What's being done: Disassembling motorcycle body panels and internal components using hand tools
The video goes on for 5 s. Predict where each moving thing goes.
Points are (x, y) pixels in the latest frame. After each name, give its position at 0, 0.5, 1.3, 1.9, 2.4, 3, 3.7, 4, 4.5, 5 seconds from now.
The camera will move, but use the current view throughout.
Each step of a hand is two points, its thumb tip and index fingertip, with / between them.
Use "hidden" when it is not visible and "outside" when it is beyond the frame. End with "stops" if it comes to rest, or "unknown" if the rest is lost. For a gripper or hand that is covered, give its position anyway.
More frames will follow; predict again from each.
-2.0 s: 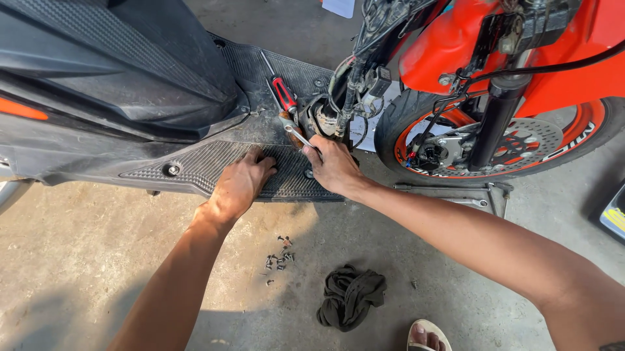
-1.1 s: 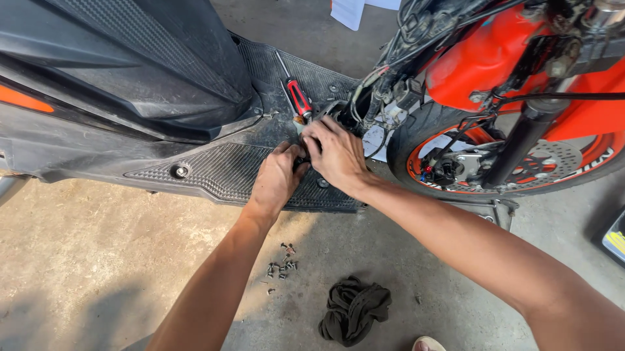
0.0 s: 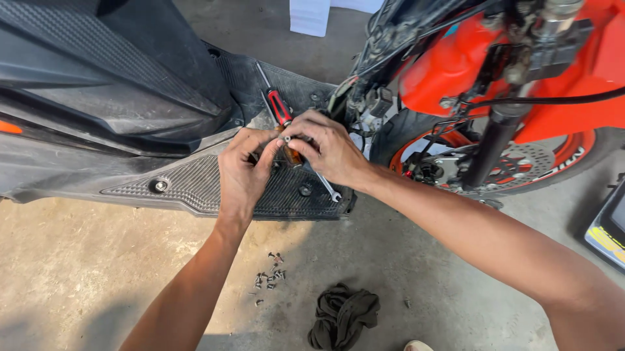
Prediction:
dark cloth rag: (344, 316) (344, 316) (344, 316) (344, 316) (336, 308) (315, 248) (338, 187) (330, 178) (308, 147) (312, 156)
red-handled screwdriver: (274, 98) (274, 98) (274, 98) (274, 98) (274, 98) (274, 98) (274, 98) (282, 102) (275, 93) (266, 114)
amber-handled screwdriver: (290, 152) (290, 152) (290, 152) (290, 152) (290, 152) (290, 152) (287, 134) (287, 131) (272, 105) (255, 123)
silver combination wrench: (322, 179) (322, 179) (322, 179) (322, 179) (322, 179) (322, 179) (322, 179) (318, 156) (303, 116) (297, 117)
left hand: (282, 144)/(279, 136) (319, 147)/(322, 141) (303, 221)/(303, 216) (290, 268)/(290, 264) (303, 282)/(304, 262) (317, 251)/(304, 230) (301, 138)/(274, 136) (296, 130)/(270, 134) (283, 116)/(256, 112) (276, 139)/(266, 140)
right hand: (292, 140)/(284, 133) (326, 148)/(324, 141) (314, 227)/(310, 220) (297, 276)/(297, 267) (350, 295)/(328, 276) (325, 243)/(317, 216) (330, 198)/(340, 168) (323, 195)/(335, 163) (298, 158)/(317, 136) (292, 158)/(313, 136)

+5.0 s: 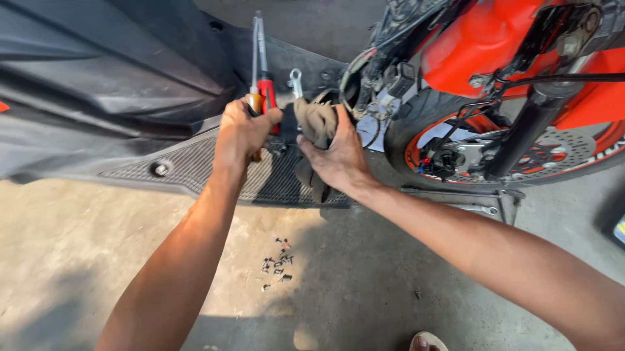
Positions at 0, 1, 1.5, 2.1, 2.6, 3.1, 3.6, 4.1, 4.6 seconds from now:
dark cloth rag: (315, 137) (342, 250) (389, 254) (406, 211) (298, 84) (303, 92) (312, 101) (307, 98) (321, 125)
red-handled screwdriver: (267, 88) (315, 242) (369, 241) stops
amber-handled screwdriver: (255, 98) (312, 251) (359, 246) (347, 244) (336, 243) stops
silver combination wrench: (298, 92) (315, 228) (376, 227) (383, 237) stops
short silver ring wrench: (273, 85) (273, 85) (273, 85) (273, 85) hidden hidden hidden (291, 85) (293, 139)
left hand: (277, 116)/(267, 118) (330, 248)/(327, 257) (373, 249)/(360, 248) (370, 218)/(369, 215) (282, 93)/(285, 99) (297, 88)/(287, 93) (309, 85)/(276, 65) (293, 95)/(288, 94) (285, 149)/(284, 149)
right hand: (293, 139)/(318, 114) (330, 259)/(338, 226) (383, 258)/(395, 241) (389, 217)/(406, 188) (314, 110)/(294, 80) (325, 120)/(323, 85) (333, 132)/(327, 94) (326, 125)/(319, 90) (332, 142)/(325, 107)

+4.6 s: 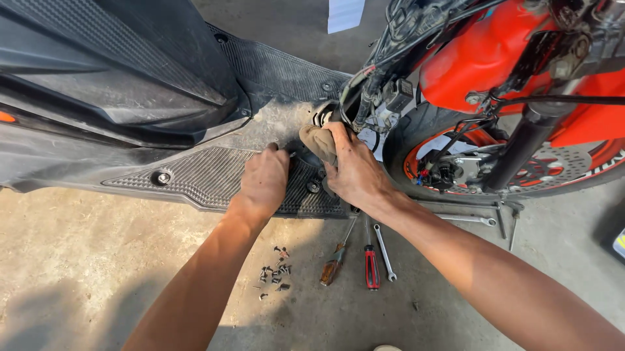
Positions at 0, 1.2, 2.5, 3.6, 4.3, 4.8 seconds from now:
dark cloth rag: (318, 144) (494, 283) (488, 277) hidden (336, 186) (331, 210)
short silver ring wrench: (292, 155) (472, 262) (456, 250) (417, 284) stops
left hand: (284, 165)/(283, 165) (468, 266)/(472, 263) (451, 261)/(456, 251) (267, 183)/(270, 168) (286, 205)/(286, 192) (280, 199)/(280, 193)
right hand: (329, 160)/(323, 126) (485, 272)/(500, 272) (479, 264)/(498, 266) (354, 204)/(342, 201) (360, 206)/(336, 184) (356, 206)/(328, 193)

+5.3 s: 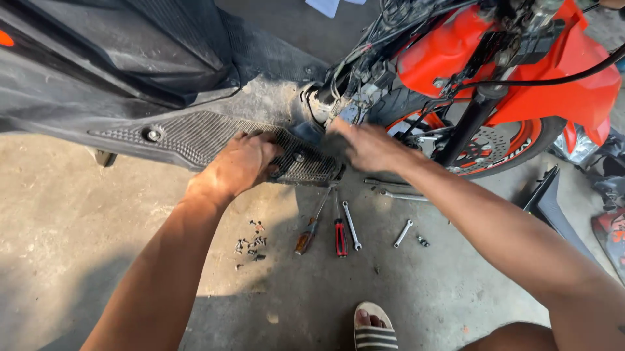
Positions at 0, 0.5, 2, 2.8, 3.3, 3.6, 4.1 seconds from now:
dark cloth rag: (334, 146) (272, 166) (166, 121) (192, 130) (243, 116) (262, 76) (266, 9)
left hand: (276, 175)/(273, 161) (269, 177)/(268, 133) (148, 146)/(138, 143) (150, 133)/(157, 109) (215, 127)/(214, 125) (246, 108)/(253, 82) (253, 107)/(255, 75)
right hand: (350, 165)/(331, 146) (290, 168)/(281, 149) (188, 152)/(173, 143) (195, 157)/(199, 149) (249, 140)/(241, 126) (266, 82)/(254, 73) (273, 32)/(266, 13)

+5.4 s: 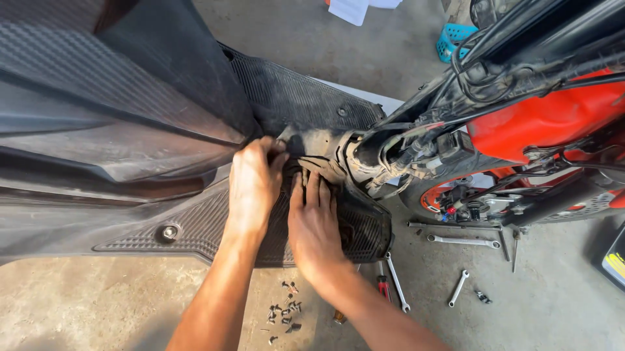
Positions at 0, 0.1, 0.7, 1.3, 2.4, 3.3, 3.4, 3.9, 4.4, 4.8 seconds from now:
dark cloth rag: (312, 170) (308, 147) (299, 132) (319, 108) (275, 156) (284, 162) (278, 165) (267, 161) (269, 173) (204, 152)
left hand: (286, 156)/(285, 150) (279, 161)/(280, 156) (278, 153)/(282, 149) (286, 157)/(288, 153) (287, 139)/(275, 155) (276, 169)/(233, 155) (271, 171)/(218, 148) (263, 200)/(240, 170) (256, 201)/(239, 178) (173, 150)/(146, 142)
right hand: (303, 202)/(301, 175) (302, 180)/(299, 151) (306, 140)/(305, 125) (326, 104)/(327, 86) (327, 97)/(295, 106) (353, 195)/(359, 200) (351, 198)/(362, 200) (289, 268)/(295, 182) (236, 181)/(253, 135) (158, 106)/(207, 1)

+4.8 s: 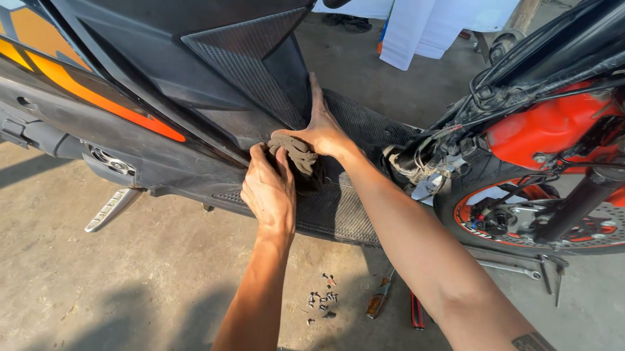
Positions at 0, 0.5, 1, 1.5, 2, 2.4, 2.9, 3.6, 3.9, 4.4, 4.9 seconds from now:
dark cloth rag: (296, 159) (295, 163) (306, 178) (301, 184) (320, 206) stops
amber-handled screwdriver: (382, 293) (382, 293) (382, 293) (382, 293) (382, 293) (382, 293) (382, 293) (397, 272) (427, 277) (479, 245) (474, 256)
left hand: (280, 154)/(264, 148) (277, 156)/(263, 147) (300, 190)/(297, 179) (331, 185)/(338, 177) (452, 241)/(445, 236) (423, 286)/(422, 275) (427, 294)/(429, 292) (399, 271)/(393, 267) (425, 266)/(424, 261) (452, 243)/(452, 235) (418, 247)/(411, 248)
right hand: (272, 129)/(310, 70) (275, 137)/(305, 77) (309, 169)/(310, 141) (389, 183)/(386, 167) (447, 241)/(448, 240) (437, 274)/(432, 269) (446, 290)/(440, 281) (426, 279)/(421, 270) (426, 283)/(416, 283) (466, 261)/(463, 248) (468, 274)/(468, 251)

